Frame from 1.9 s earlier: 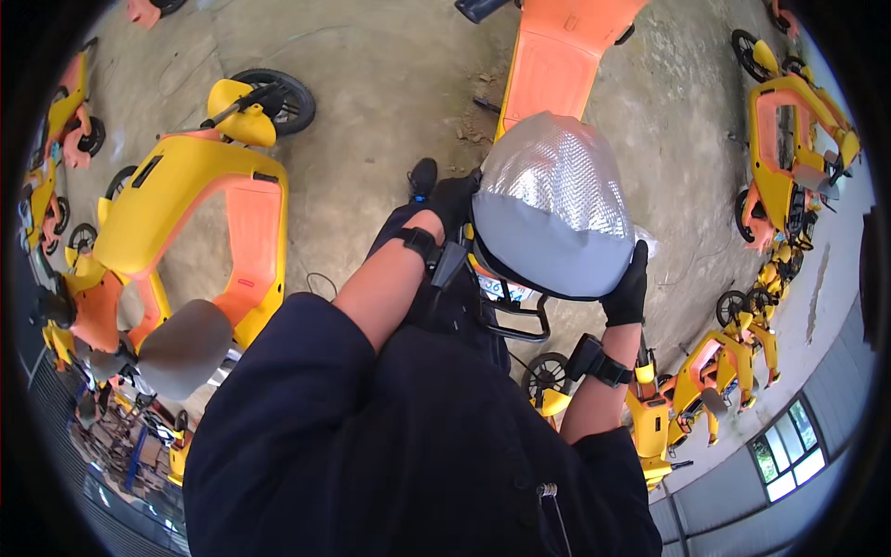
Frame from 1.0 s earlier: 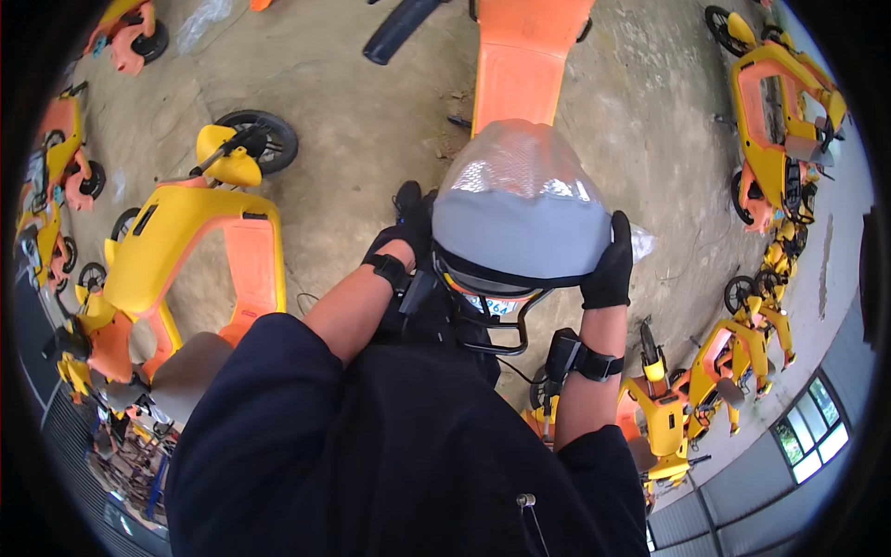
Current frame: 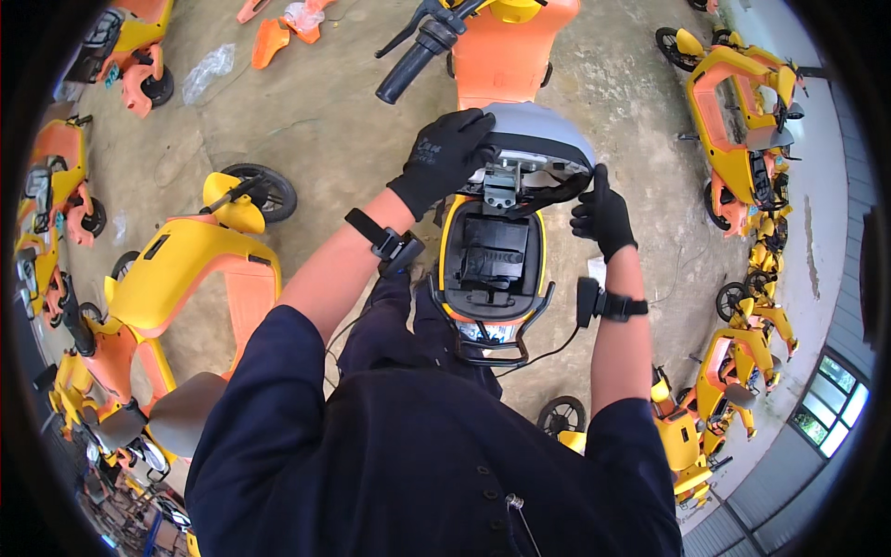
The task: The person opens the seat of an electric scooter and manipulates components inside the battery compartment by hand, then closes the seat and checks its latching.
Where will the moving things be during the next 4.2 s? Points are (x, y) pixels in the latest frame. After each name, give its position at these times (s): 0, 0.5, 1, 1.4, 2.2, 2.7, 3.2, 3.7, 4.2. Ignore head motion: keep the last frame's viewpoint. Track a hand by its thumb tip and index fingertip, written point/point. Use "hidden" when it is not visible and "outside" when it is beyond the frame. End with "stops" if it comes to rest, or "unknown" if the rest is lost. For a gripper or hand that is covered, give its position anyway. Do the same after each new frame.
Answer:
scooter seat with grey and silver cover: (525, 150) (512, 151) (503, 144) (515, 144) (502, 151) (506, 152) (518, 153) (521, 165) (523, 159)
left hand: (486, 155)/(493, 120) (490, 151)/(497, 139) (488, 128)/(482, 127) (489, 155)/(486, 117) (472, 139)/(471, 124) (482, 144)/(474, 128) (522, 162)/(510, 119) (525, 185)/(528, 149) (519, 172)/(528, 131)
right hand: (598, 168)/(577, 196) (518, 162)/(534, 127) (498, 139)/(513, 123) (491, 141)/(497, 140) (495, 136)/(497, 129) (498, 140)/(509, 134) (533, 153)/(539, 145) (512, 189)/(494, 172) (523, 160)/(526, 155)

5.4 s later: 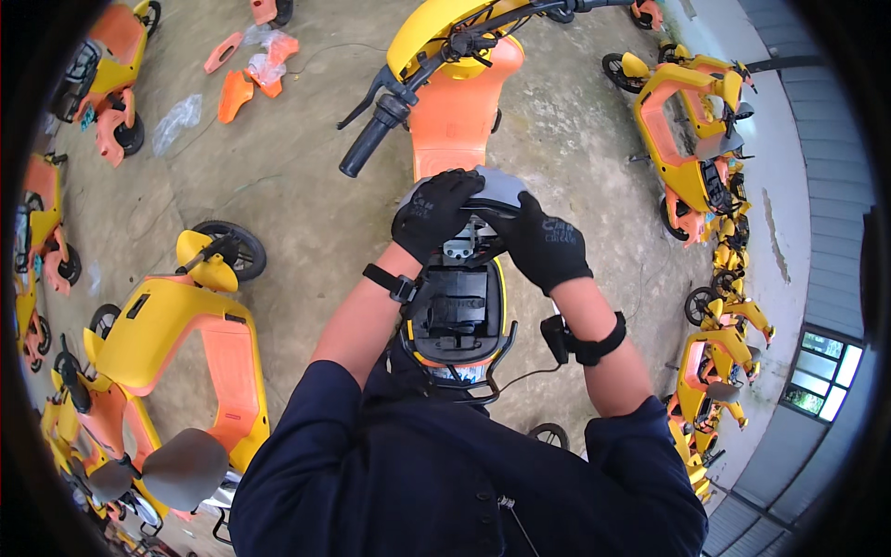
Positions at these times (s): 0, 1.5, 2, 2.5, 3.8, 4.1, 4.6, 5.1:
scooter seat with grey and silver cover: (473, 202) (482, 204) (474, 208) (507, 234) (509, 265) stops
left hand: (463, 205)/(481, 183) (462, 194)/(474, 173) (463, 196)/(473, 179) (486, 240)/(497, 204) (614, 399)/(595, 383) (637, 232)/(669, 260) (573, 215)/(635, 223) (644, 272)/(644, 228)
right hand: (501, 236)/(503, 201) (498, 197)/(510, 177) (521, 222)/(524, 223) (585, 196)/(563, 174) (723, 343)/(718, 288) (644, 317)/(615, 321) (532, 319)/(506, 312) (535, 330)/(528, 325)

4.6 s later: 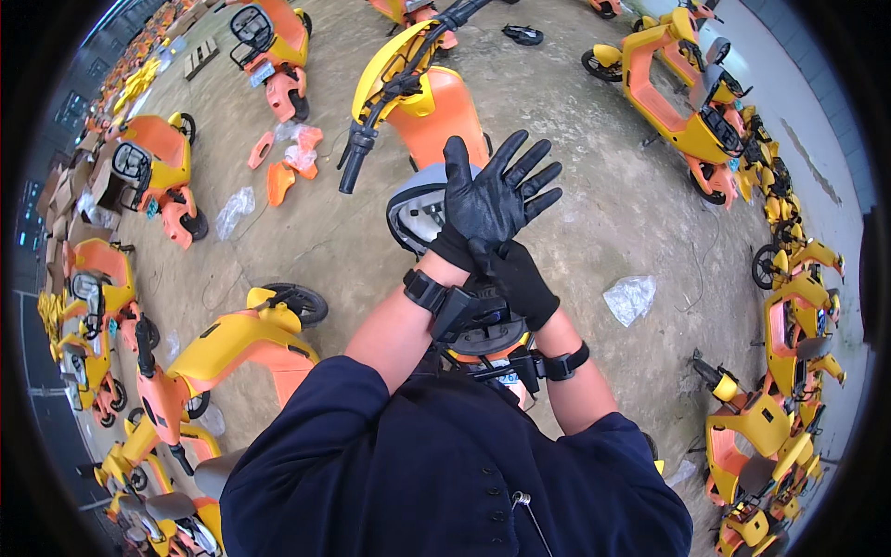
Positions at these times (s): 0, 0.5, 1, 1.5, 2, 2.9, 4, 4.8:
scooter seat with grey and silver cover: (432, 209) (432, 209) (432, 209) (428, 197) (437, 196) (437, 195) (453, 196) (458, 200)
left hand: (450, 143)/(527, 134) (552, 165)/(557, 141) (528, 213)/(523, 174) (412, 221)/(390, 216) (409, 236)/(398, 228) (410, 229)/(393, 213) (416, 221)/(406, 218) (440, 219)/(426, 216)
right hand: (476, 244)/(466, 254) (502, 267)/(499, 267) (486, 257)/(489, 267) (454, 246)/(458, 254) (448, 227)/(475, 224) (444, 232)/(452, 222) (431, 226)/(432, 228) (417, 220)/(419, 228)

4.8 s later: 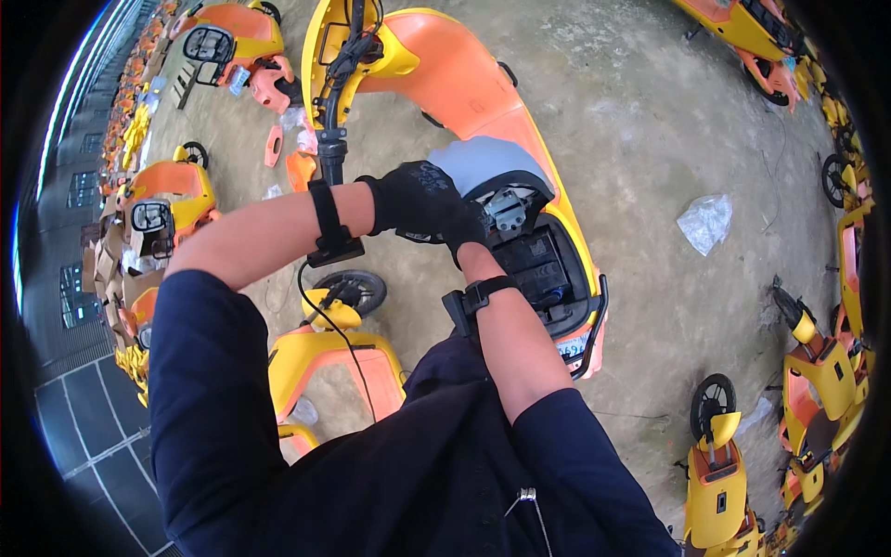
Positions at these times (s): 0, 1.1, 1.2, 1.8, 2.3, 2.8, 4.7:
scooter seat with grey and silver cover: (480, 181) (491, 177) (481, 174) (471, 180) (479, 183) (467, 186) (461, 216)
left hand: (461, 216)/(444, 212) (501, 205)/(491, 197) (500, 213)/(491, 205) (422, 220)/(411, 221) (449, 237)/(433, 240) (434, 223)/(421, 227) (473, 223)/(485, 201)
right hand: (445, 202)/(450, 206) (422, 206)/(432, 193) (433, 207)/(440, 196) (454, 217)/(454, 218) (476, 222)/(471, 217) (479, 219)/(478, 210) (569, 197)/(581, 186)

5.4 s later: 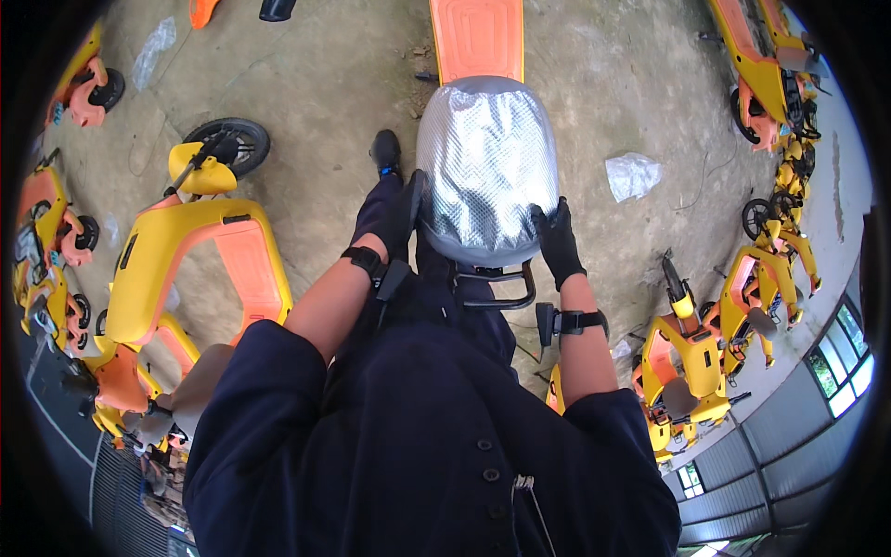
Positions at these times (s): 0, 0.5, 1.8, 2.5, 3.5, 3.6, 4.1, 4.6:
scooter seat with grey and silver cover: (487, 170) (483, 172) (489, 182) (487, 55) (433, 71) (446, 80) (434, 98) (422, 98)
left hand: (421, 191)/(413, 173) (431, 101)/(425, 95) (434, 89)/(444, 115) (410, 123)/(424, 116) (409, 129)/(412, 125) (412, 135)/(415, 132) (415, 149)/(419, 143) (413, 125)/(415, 120)
right hand: (531, 210)/(562, 199) (533, 109)/(556, 101) (557, 145)/(553, 147) (554, 128)/(554, 110) (500, 112)/(516, 98) (505, 117)/(520, 102) (513, 132)/(515, 116) (491, 113)/(498, 101)

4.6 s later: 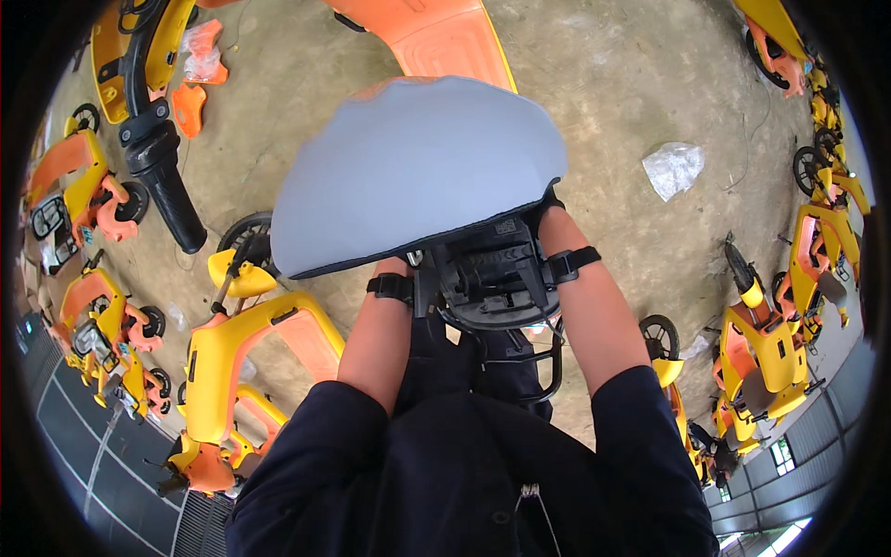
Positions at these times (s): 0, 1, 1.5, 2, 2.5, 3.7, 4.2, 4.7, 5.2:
scooter seat with grey and silver cover: (418, 174) (410, 173) (375, 130) (364, 144) (334, 120) (334, 126) (334, 146) (334, 153) (343, 160)
left hand: (419, 201)/(421, 193) (434, 203)/(439, 203) (380, 192)/(379, 193) (384, 200)/(381, 211) (370, 181)/(371, 194) (390, 185)/(388, 207) (367, 227)/(377, 192) (375, 196)/(382, 213) (386, 202)/(398, 215)
right hand: (492, 174)/(497, 155) (501, 183)/(504, 167) (405, 167)/(386, 189) (397, 184)/(395, 184) (644, 310)/(628, 299) (377, 177)/(378, 171) (375, 197)/(375, 195) (384, 191)/(383, 185) (405, 191)/(411, 191)

